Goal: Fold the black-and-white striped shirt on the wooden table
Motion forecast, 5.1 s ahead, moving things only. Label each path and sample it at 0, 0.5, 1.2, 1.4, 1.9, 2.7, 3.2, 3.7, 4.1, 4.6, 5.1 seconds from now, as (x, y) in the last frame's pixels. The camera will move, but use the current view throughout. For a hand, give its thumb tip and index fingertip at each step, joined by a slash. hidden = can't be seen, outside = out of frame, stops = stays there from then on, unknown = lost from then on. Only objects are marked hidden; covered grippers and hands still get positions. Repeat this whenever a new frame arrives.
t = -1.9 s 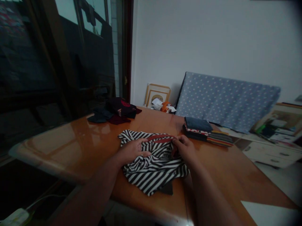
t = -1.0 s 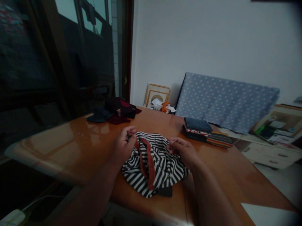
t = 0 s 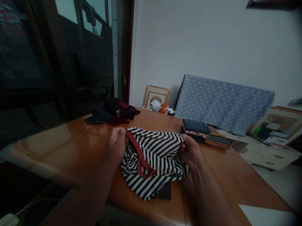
left hand: (125, 130)/(126, 132) (135, 138)/(135, 134) (149, 155)/(152, 146) (151, 157)/(152, 143) (143, 140)/(147, 141) (125, 131)/(128, 130) (120, 131)/(122, 129) (115, 132)/(116, 130) (129, 130)/(126, 125) (145, 154)/(146, 142) (133, 133)/(133, 136)
right hand: (183, 137)/(185, 142) (169, 146)/(166, 146) (163, 161)/(159, 163) (171, 142)/(170, 145) (176, 138)/(177, 141) (180, 138)/(180, 138) (186, 137)/(186, 138) (185, 138)/(185, 140) (160, 158)/(164, 158) (177, 140)/(175, 138) (178, 137)/(172, 138)

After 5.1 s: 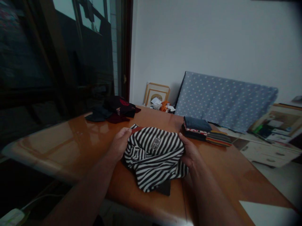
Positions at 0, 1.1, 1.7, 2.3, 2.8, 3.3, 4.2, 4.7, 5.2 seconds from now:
black-and-white striped shirt: (154, 157) (154, 157) (154, 157) (153, 158) (143, 168) (140, 171) (123, 195) (136, 183) (127, 185)
left hand: (133, 130)/(134, 134) (132, 129)/(134, 130) (126, 129)/(127, 130) (140, 141)/(141, 139) (106, 150)/(114, 147) (106, 169)/(109, 161) (114, 166)/(110, 153) (127, 159)/(128, 155) (110, 159)/(125, 154)
right hand: (178, 134)/(173, 135) (176, 136)/(172, 137) (185, 137)/(184, 138) (182, 134)/(180, 130) (191, 163)/(189, 160) (177, 163)/(181, 168) (143, 181)/(139, 182) (160, 177)/(154, 172) (143, 186)/(143, 172)

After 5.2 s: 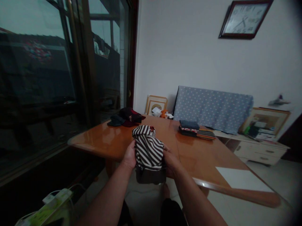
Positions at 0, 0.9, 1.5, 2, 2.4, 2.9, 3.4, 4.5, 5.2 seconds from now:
black-and-white striped shirt: (149, 153) (154, 155) (157, 158) (158, 159) (159, 148) (157, 162) (159, 161) (155, 161) (156, 162)
left hand: (139, 139)/(145, 139) (128, 140)/(127, 138) (147, 153)/(148, 154) (153, 138)/(149, 135) (138, 117)/(138, 116) (133, 139)/(135, 135) (143, 159)/(140, 159) (116, 137)/(113, 137) (141, 162)/(133, 166)
right hand: (158, 150)/(157, 146) (186, 150)/(183, 152) (182, 155)/(181, 154) (183, 154)/(183, 153) (194, 138)/(195, 137) (190, 155)/(190, 155) (188, 157)/(189, 156) (187, 158)/(189, 158) (201, 165)/(199, 163)

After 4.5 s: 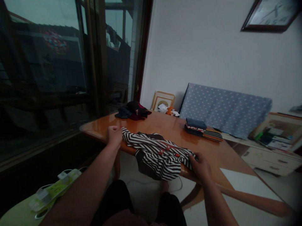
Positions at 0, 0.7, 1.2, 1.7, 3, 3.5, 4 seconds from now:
left hand: (123, 127)/(120, 127) (145, 153)/(137, 156) (145, 152)/(145, 149) (143, 146)/(144, 146) (143, 147)/(143, 148) (139, 129)/(138, 130) (129, 128)/(128, 128)
right hand: (190, 155)/(192, 155) (204, 163)/(203, 161) (211, 160)/(210, 158) (203, 158)/(202, 158) (211, 161)/(209, 160) (207, 159)/(204, 161) (200, 166)/(196, 160)

